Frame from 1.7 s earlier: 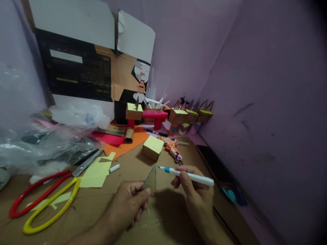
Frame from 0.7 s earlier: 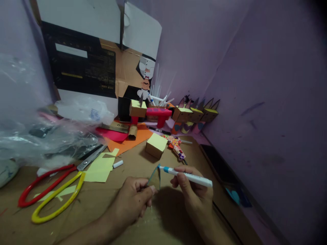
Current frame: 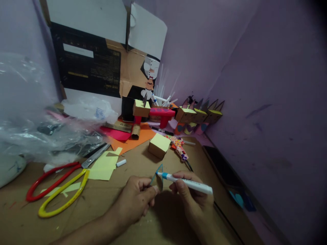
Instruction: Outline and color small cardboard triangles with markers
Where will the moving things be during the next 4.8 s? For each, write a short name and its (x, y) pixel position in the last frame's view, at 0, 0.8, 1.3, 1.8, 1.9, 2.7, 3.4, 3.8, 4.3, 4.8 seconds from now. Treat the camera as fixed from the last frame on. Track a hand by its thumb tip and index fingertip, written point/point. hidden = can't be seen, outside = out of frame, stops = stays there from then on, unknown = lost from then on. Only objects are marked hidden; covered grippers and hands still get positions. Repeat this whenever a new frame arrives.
white marker with blue tip: (185, 182) (179, 189) (200, 173) (194, 173) (192, 173) (194, 172) (193, 172) (192, 173) (191, 178) (189, 182)
right hand: (177, 181)/(172, 178) (172, 187)/(167, 187) (197, 168)/(190, 168) (189, 168)/(184, 168) (188, 169)/(183, 168) (190, 168)/(184, 168) (190, 168)/(185, 168) (187, 169)/(183, 169) (186, 172)/(181, 178) (184, 175)/(180, 183)

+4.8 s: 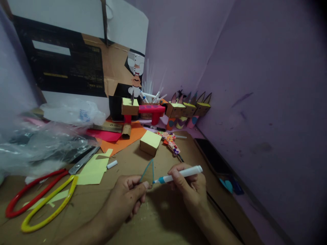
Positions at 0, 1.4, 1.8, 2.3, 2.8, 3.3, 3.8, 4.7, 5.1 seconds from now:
white marker with blue tip: (178, 176) (180, 166) (182, 166) (180, 166) (180, 169) (180, 173) (178, 177) (171, 169) (177, 167)
small cardboard triangle: (149, 174) (150, 174) (149, 174) (149, 175) (149, 174) (149, 174) (149, 174) (158, 189) (165, 194)
left hand: (151, 182)/(144, 198) (151, 181)/(144, 198) (151, 182)/(144, 199) (151, 182)/(144, 198) (151, 182)/(144, 199) (151, 182)/(146, 196) (151, 181)/(143, 199) (161, 194)/(154, 207) (152, 197)/(151, 193)
right hand: (173, 170)/(170, 178) (174, 164)/(172, 162) (177, 163)/(173, 162) (174, 164)/(171, 163) (174, 165)/(171, 169) (174, 168)/(170, 175) (171, 172)/(168, 179) (161, 183)/(163, 164) (166, 179)/(167, 163)

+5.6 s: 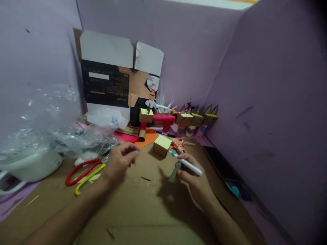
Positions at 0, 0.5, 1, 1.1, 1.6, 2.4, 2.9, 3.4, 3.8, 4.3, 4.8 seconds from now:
white marker with blue tip: (187, 164) (175, 171) (182, 166) (182, 166) (182, 167) (199, 167) (182, 178) (187, 175) (203, 165) (181, 180) (179, 180)
small cardboard triangle: (174, 174) (163, 185) (164, 187) (164, 187) (164, 187) (164, 187) (164, 187) (164, 187) (164, 187) (164, 187) hidden
small cardboard triangle: (146, 176) (150, 174) (154, 172) (157, 173) (167, 176) (163, 171) (162, 172) (162, 171) (147, 159) (159, 168) (160, 169)
left hand: (140, 155)/(140, 154) (147, 174)/(144, 173) (147, 179)/(153, 171) (148, 177)/(152, 172) (168, 181)/(164, 185) (165, 176)/(164, 187) (165, 179)/(162, 192) (164, 177)/(162, 191) (152, 161)/(149, 173) (161, 178)/(159, 188) (162, 178)/(159, 189)
right hand: (177, 173)/(177, 160) (171, 181)/(166, 168) (174, 170)/(174, 160) (173, 169)/(175, 160) (170, 170)/(175, 161) (193, 165)/(187, 162) (175, 176)/(171, 175) (181, 171)/(178, 170) (200, 161)/(195, 158) (174, 182)/(170, 176) (172, 180)/(168, 175)

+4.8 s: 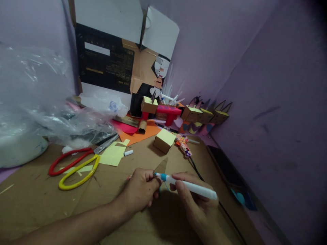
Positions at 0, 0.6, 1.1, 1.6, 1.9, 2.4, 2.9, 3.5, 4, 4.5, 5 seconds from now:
white marker with blue tip: (186, 185) (186, 182) (192, 177) (185, 181) (185, 183) (190, 175) (190, 177) (196, 172) (190, 175) (196, 171) (194, 173)
left hand: (162, 178)/(158, 190) (164, 178)/(159, 193) (166, 176)/(158, 194) (167, 176)/(159, 193) (165, 178)/(160, 191) (167, 176)/(158, 195) stops
right hand: (177, 184)/(173, 179) (178, 180)/(173, 176) (183, 173)/(179, 169) (178, 178)/(174, 175) (177, 180)/(172, 178) (182, 173)/(178, 169) (182, 174)/(179, 170) (188, 168)/(185, 164) (183, 174)/(180, 168) (188, 167)/(184, 163) (187, 169)/(182, 165)

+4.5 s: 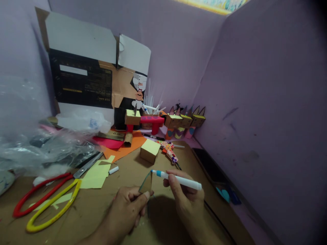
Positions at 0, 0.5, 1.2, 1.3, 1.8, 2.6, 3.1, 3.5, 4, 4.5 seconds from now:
white marker with blue tip: (177, 179) (175, 181) (180, 176) (181, 177) (180, 176) (168, 179) (187, 178) (176, 189) (168, 192) (170, 188)
left hand: (153, 189)/(144, 212) (153, 189)/(144, 212) (153, 188)/(144, 211) (153, 188)/(143, 211) (155, 189)/(145, 211) (155, 195)/(148, 209) (149, 191)/(143, 206) (149, 191)/(144, 206) (147, 196)/(145, 206) (150, 192)/(145, 206)
right hand: (170, 176)/(166, 173) (168, 178)/(165, 175) (173, 173)/(170, 171) (174, 174)/(170, 171) (173, 172)/(170, 170) (156, 186)/(160, 174) (179, 176)/(176, 171) (168, 185)/(164, 185) (160, 190)/(156, 192) (162, 186)/(159, 188)

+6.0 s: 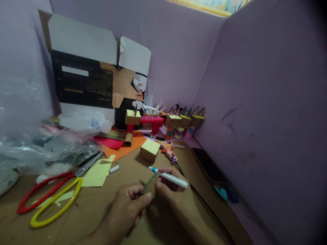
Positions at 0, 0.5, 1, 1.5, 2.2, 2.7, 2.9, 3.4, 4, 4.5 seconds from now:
white marker with blue tip: (169, 177) (169, 177) (180, 181) (176, 183) (176, 186) (175, 185) (176, 184) (174, 189) (176, 184) (174, 189)
small cardboard triangle: (151, 185) (146, 193) stops
left hand: (154, 193)/(145, 207) (148, 193)/(143, 198) (149, 194)/(146, 198) stops
right hand: (157, 183)/(159, 174) (161, 177)/(159, 173) (174, 180)/(170, 178) (171, 182)/(166, 180) (169, 183)/(165, 186) (170, 183)/(165, 184) (170, 183)/(165, 181) (168, 187)/(164, 191) (169, 185)/(165, 181) (167, 188)/(163, 193)

